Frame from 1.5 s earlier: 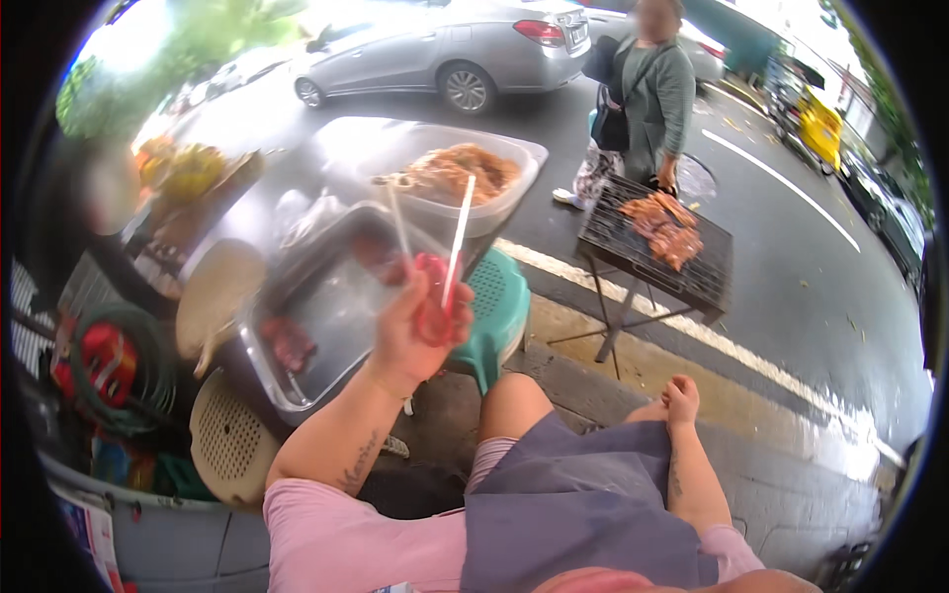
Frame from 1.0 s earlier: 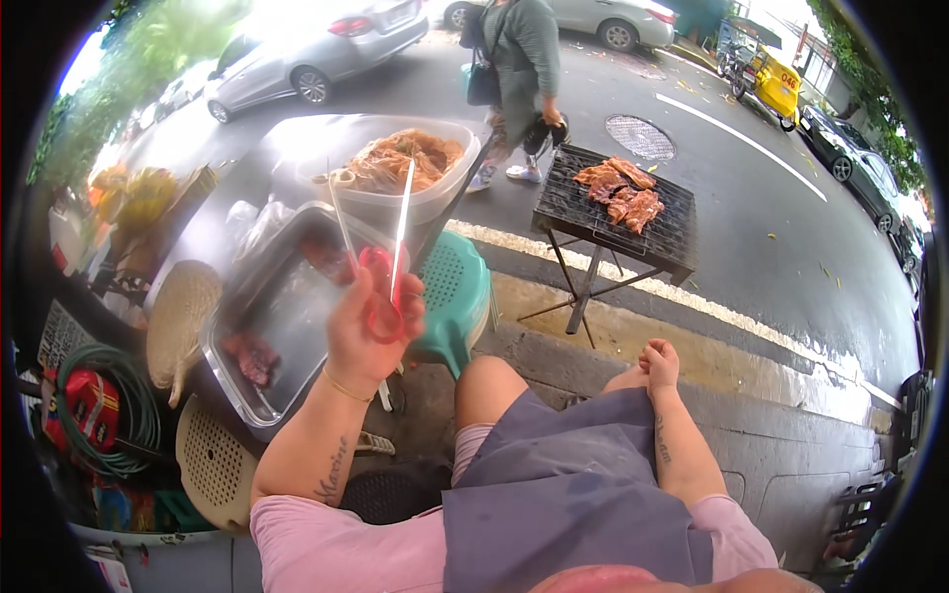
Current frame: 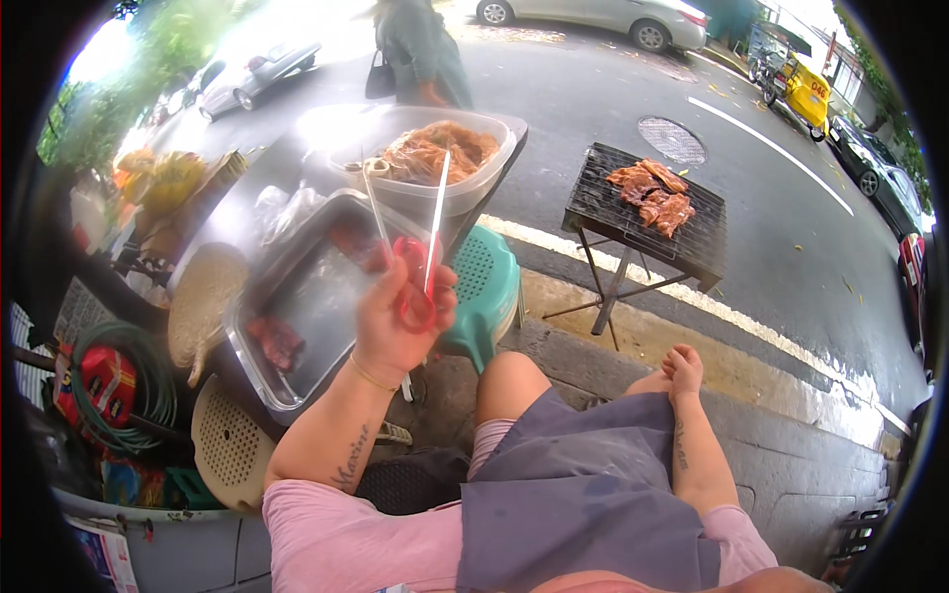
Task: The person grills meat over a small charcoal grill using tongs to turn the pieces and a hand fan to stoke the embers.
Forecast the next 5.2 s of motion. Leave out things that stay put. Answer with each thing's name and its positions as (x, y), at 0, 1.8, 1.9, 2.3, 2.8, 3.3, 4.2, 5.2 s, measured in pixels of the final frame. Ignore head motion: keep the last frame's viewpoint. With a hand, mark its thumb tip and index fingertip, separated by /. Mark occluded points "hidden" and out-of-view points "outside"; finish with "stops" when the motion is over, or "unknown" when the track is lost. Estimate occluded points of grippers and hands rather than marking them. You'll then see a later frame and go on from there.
metal tongs with red handle: (411, 242) (412, 238) (412, 238) (419, 238) (410, 248) (415, 252) (420, 239) (600, 232)
left hand: (393, 257)/(427, 249) (388, 254)/(432, 241) (388, 255)/(432, 240) (395, 255)/(437, 242) (406, 258)/(435, 262) (390, 263)/(430, 251) (404, 270)/(427, 241) (568, 281)/(560, 262)
right hand: (672, 350)/(675, 346) (670, 350)/(671, 347) (670, 350)/(671, 347) (670, 349)/(671, 347) (675, 348)/(677, 344) (671, 348)/(671, 343) (670, 349)/(671, 347) (651, 349)/(653, 345)

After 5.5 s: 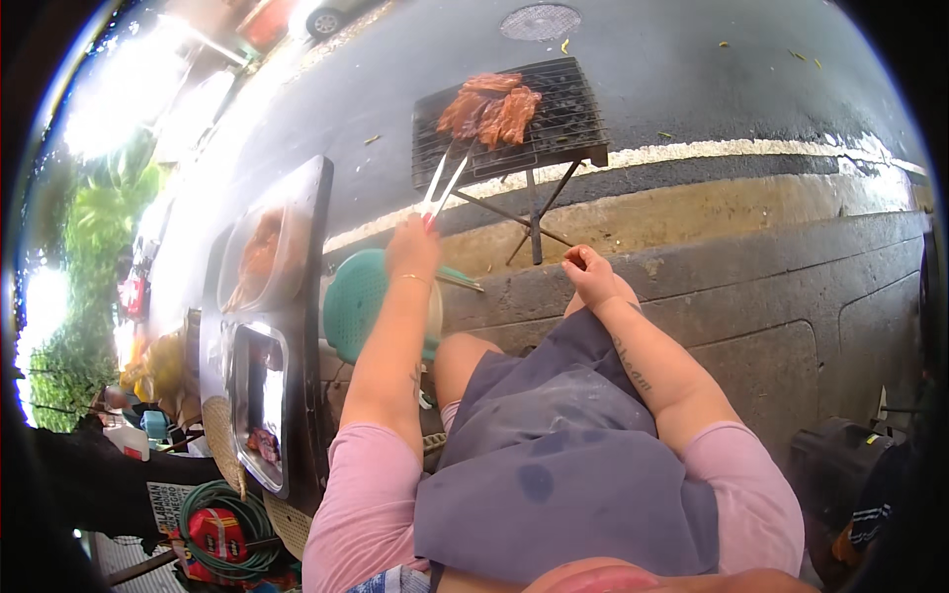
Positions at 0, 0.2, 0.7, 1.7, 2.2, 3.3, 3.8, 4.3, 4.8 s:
metal tongs with red handle: (442, 184) (449, 175) (440, 168) (426, 160) (433, 167) (460, 174) (463, 156) (465, 164) (465, 173)
left hand: (436, 235)/(420, 224) (441, 220)/(427, 209) (429, 208)/(422, 201) (417, 204)/(405, 195) (422, 205)/(411, 207) (446, 220)/(435, 210) (464, 194)/(450, 189) (469, 207)/(453, 200) (459, 222)/(447, 218)

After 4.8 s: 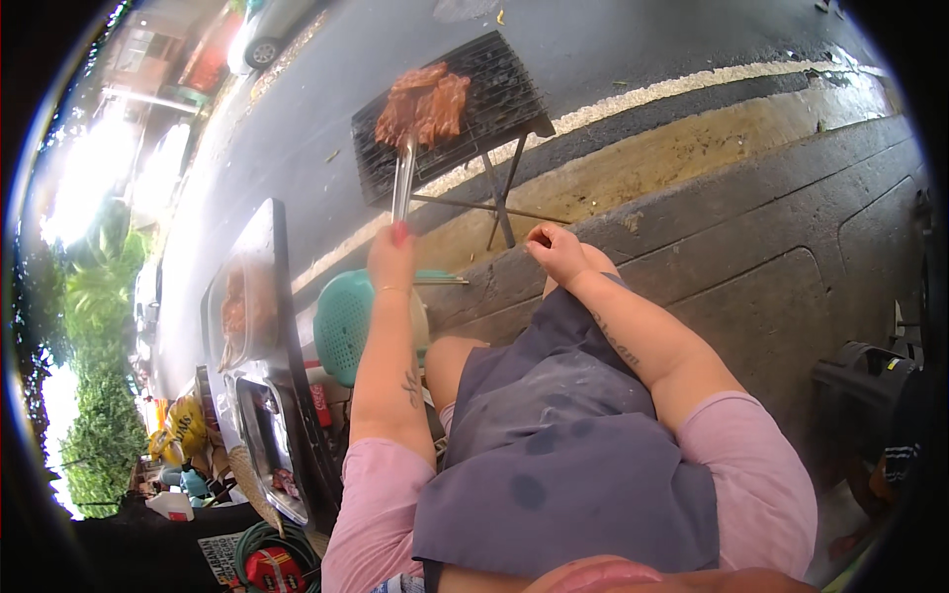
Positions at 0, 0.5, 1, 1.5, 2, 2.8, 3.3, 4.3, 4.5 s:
metal tongs with red handle: (405, 184) (320, 203) (227, 327) stops
woven palm hand fan: (245, 477) (245, 477) (245, 477) (245, 477) (258, 486) (337, 220) (440, 233) (405, 288) (433, 288)
left hand: (409, 235)/(398, 234) (348, 253)/(341, 253) (247, 335)/(234, 346) (212, 435)/(205, 442) (275, 520)/(276, 520) (278, 367)/(271, 354) (387, 340)/(384, 330) (414, 362)/(396, 339) (403, 335)/(396, 328)
right hand: (527, 245)/(531, 241) (543, 235)/(544, 233) (546, 230)/(547, 228) (555, 228)/(555, 226) (537, 234)/(537, 230) (410, 343)/(388, 294) (424, 339)/(423, 281) (448, 344)/(420, 342) (460, 325)/(424, 287)

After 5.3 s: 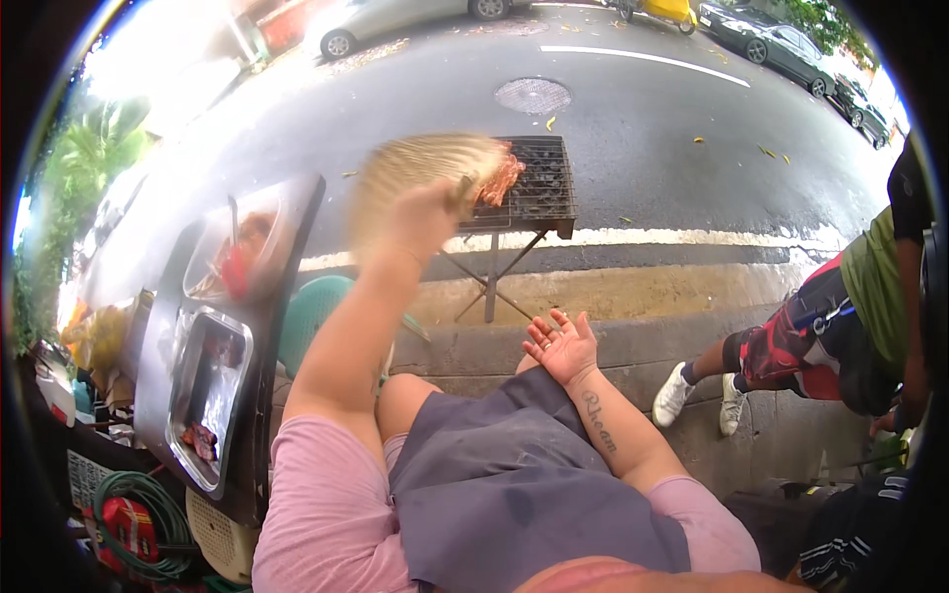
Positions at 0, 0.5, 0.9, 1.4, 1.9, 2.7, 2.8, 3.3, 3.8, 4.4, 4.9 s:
woven palm hand fan: (420, 185) (556, 247) (520, 234) (477, 171) (564, 268) (541, 262) (481, 162) (503, 224) (558, 232) (487, 203) (433, 200)
left hand: (478, 218)/(471, 203) (519, 207)/(511, 192) (486, 203)/(475, 195) (478, 214)/(465, 191) (503, 235)/(493, 211) (471, 210)/(474, 191) (431, 190)/(427, 173) (447, 225)/(446, 207) (466, 207)/(463, 189) (478, 202)/(468, 187) (431, 204)/(421, 187)
right hand: (585, 312)/(553, 312) (586, 309)/(550, 310) (581, 307)/(546, 309) (588, 310)/(551, 307) (582, 307)/(547, 305) (561, 304)/(536, 305) (569, 306)/(549, 304) (635, 349)/(651, 341) (600, 330)/(617, 302) (537, 330)/(546, 306) (534, 329)/(545, 307)

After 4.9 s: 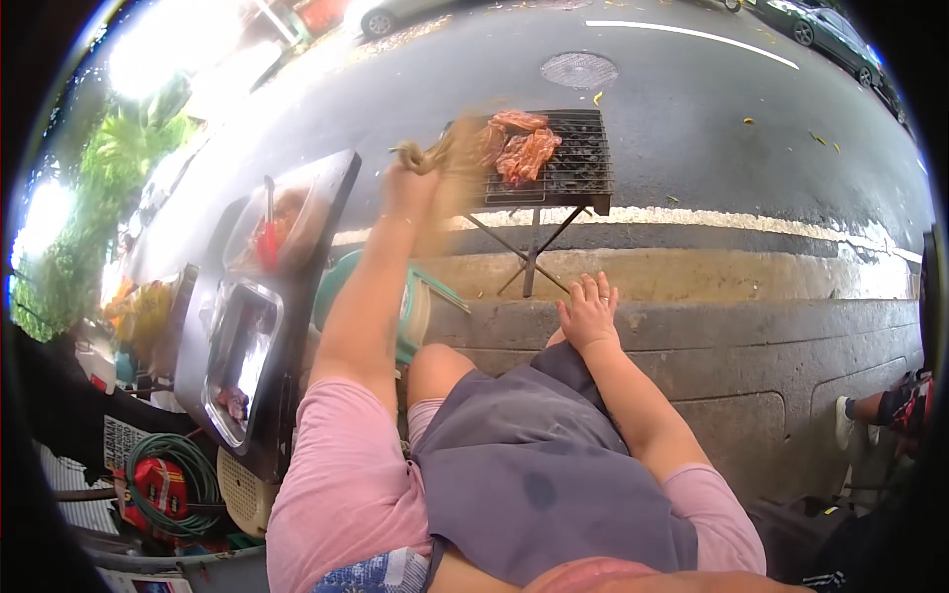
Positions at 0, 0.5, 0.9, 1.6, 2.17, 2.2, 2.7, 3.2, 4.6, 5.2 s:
woven palm hand fan: (452, 175) (515, 196) (452, 182) (488, 195) (438, 194) (407, 191) (558, 247) (439, 235) (490, 216) (458, 201)
left hand: (455, 179)/(445, 162) (469, 189)/(461, 170) (459, 198)/(452, 181) (429, 202)/(419, 185) (431, 225)/(423, 213) (430, 227)/(420, 213) (473, 252)/(471, 236) (457, 266)/(445, 258) (401, 404)/(399, 395) (408, 416)/(408, 405)
right hand: (564, 305)/(576, 284) (569, 305)/(581, 284) (566, 307)/(579, 286) (563, 308)/(574, 291) (567, 307)/(578, 291) (566, 306)/(577, 290) (581, 305)/(590, 285) (566, 287)/(575, 259) (517, 174)/(528, 168) (488, 168)/(496, 155)

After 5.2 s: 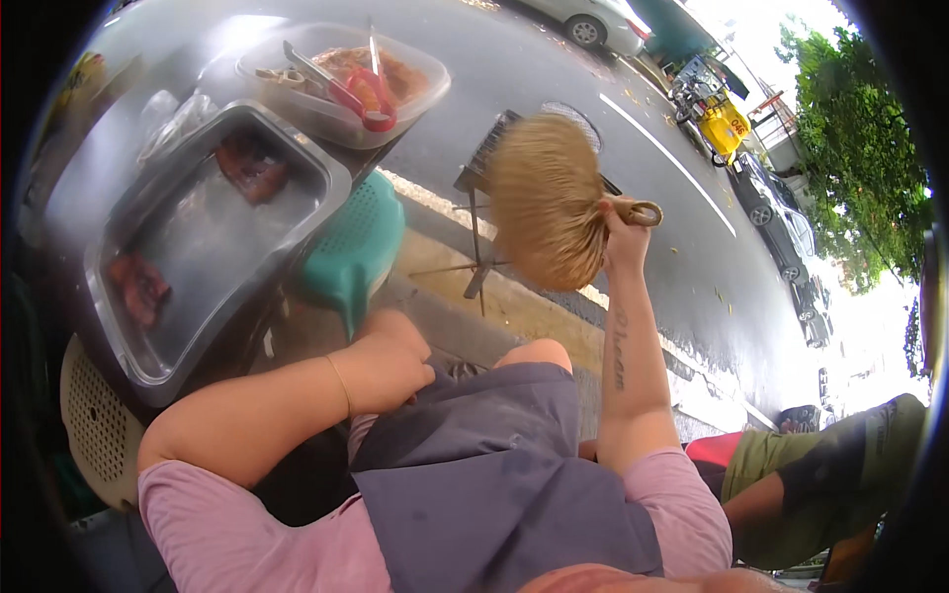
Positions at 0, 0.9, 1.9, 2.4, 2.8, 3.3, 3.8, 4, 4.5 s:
woven palm hand fan: (546, 203) (498, 217) (500, 247) (602, 223) (572, 249) (524, 205) (564, 231) (567, 232) (519, 235)
left hand: (411, 398)/(409, 383) (399, 399)/(398, 383) (398, 398)/(396, 377) (399, 394)/(396, 375) (390, 384)/(389, 381) (382, 384)/(392, 375) (392, 397)/(392, 383) (389, 394)/(392, 376) (380, 394)/(382, 372)
right hand: (600, 204)/(610, 199) (595, 218)/(600, 212) (584, 256)/(592, 243) (596, 249)/(607, 238) (599, 254)/(602, 244) (615, 211)/(615, 202) (602, 246)/(603, 235) (591, 246)/(599, 232) (569, 252)/(579, 241)

